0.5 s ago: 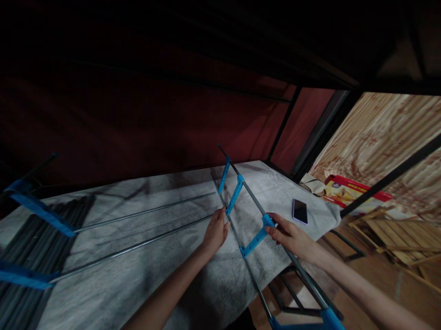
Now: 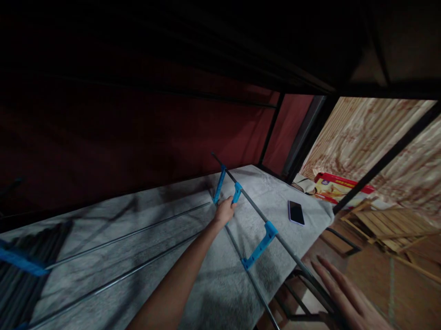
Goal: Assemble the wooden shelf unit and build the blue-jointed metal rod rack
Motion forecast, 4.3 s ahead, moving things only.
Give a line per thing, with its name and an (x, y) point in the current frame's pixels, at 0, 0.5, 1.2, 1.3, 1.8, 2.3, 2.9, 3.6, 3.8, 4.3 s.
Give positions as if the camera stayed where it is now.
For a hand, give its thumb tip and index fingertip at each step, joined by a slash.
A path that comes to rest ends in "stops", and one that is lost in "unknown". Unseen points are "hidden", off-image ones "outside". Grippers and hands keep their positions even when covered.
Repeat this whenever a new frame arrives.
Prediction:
blue-jointed ladder side frame: (258, 243) (256, 249) (252, 237) (257, 239) (265, 235) (263, 236) (263, 239) (260, 245) (260, 247) (265, 253)
metal rod: (138, 269) (134, 269) (144, 262) (139, 264) (136, 268) (132, 272) (134, 272) (149, 267) (158, 263) (158, 263)
left hand: (235, 205)/(235, 203) (230, 211)/(230, 210) (191, 237)/(198, 229) (191, 237)/(198, 228) (192, 240)/(201, 230) (192, 242)/(202, 231) (193, 242)/(202, 233) (196, 245)/(202, 237) (191, 225)/(192, 220) (183, 218)/(189, 214)

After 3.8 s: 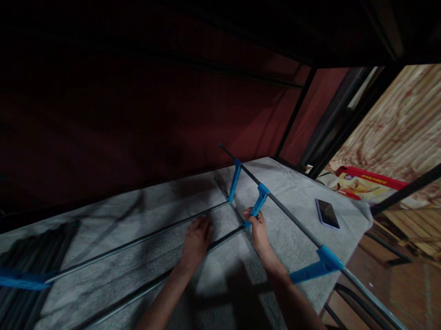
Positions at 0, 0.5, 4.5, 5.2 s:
blue-jointed ladder side frame: (302, 261) (304, 266) (286, 244) (289, 242)
blue-jointed ladder side frame: (21, 280) (21, 280) hidden outside
left hand: (210, 228)/(211, 220) (199, 217)/(205, 212) outside outside
right hand: (248, 215)/(249, 213) (249, 200)/(248, 199) (245, 232)/(243, 231) (247, 225)/(247, 225)

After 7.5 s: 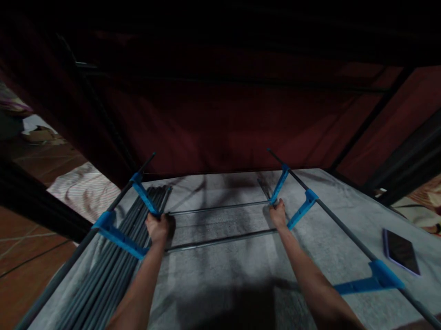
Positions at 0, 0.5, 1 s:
blue-jointed ladder side frame: (345, 266) (350, 277) (348, 276)
blue-jointed ladder side frame: (107, 257) (126, 224) (139, 201)

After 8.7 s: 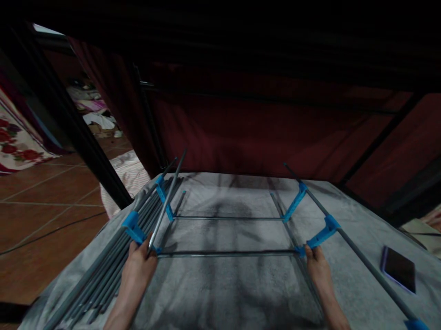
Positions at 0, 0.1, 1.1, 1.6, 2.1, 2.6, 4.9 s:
blue-jointed ladder side frame: (338, 257) (338, 260) (338, 264) (356, 299) (356, 299) (356, 299) hidden
blue-jointed ladder side frame: (127, 247) (126, 247) (124, 247) (172, 236) stops
metal rod: (167, 200) (167, 200) (171, 220) (201, 222) (235, 224) (223, 206) (218, 186)
left hand: (151, 248)/(155, 236) (150, 248)/(155, 237) (152, 256)/(152, 247) unknown
right hand: (306, 247)/(305, 248) (307, 250)/(305, 251) (304, 259)/(307, 254) (279, 246)/(276, 239) (282, 208)/(279, 206) (281, 194)/(283, 199) unknown

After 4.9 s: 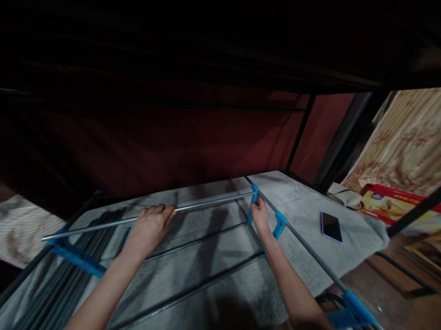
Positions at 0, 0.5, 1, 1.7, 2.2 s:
blue-jointed ladder side frame: (59, 280) (59, 280) outside outside outside
metal rod: (162, 213) (180, 210) (173, 214) (183, 213) (188, 214)
left hand: (176, 213)/(176, 210) (159, 228)/(164, 213) (73, 251)/(60, 248) (75, 243)/(64, 229) (74, 244)/(73, 230)

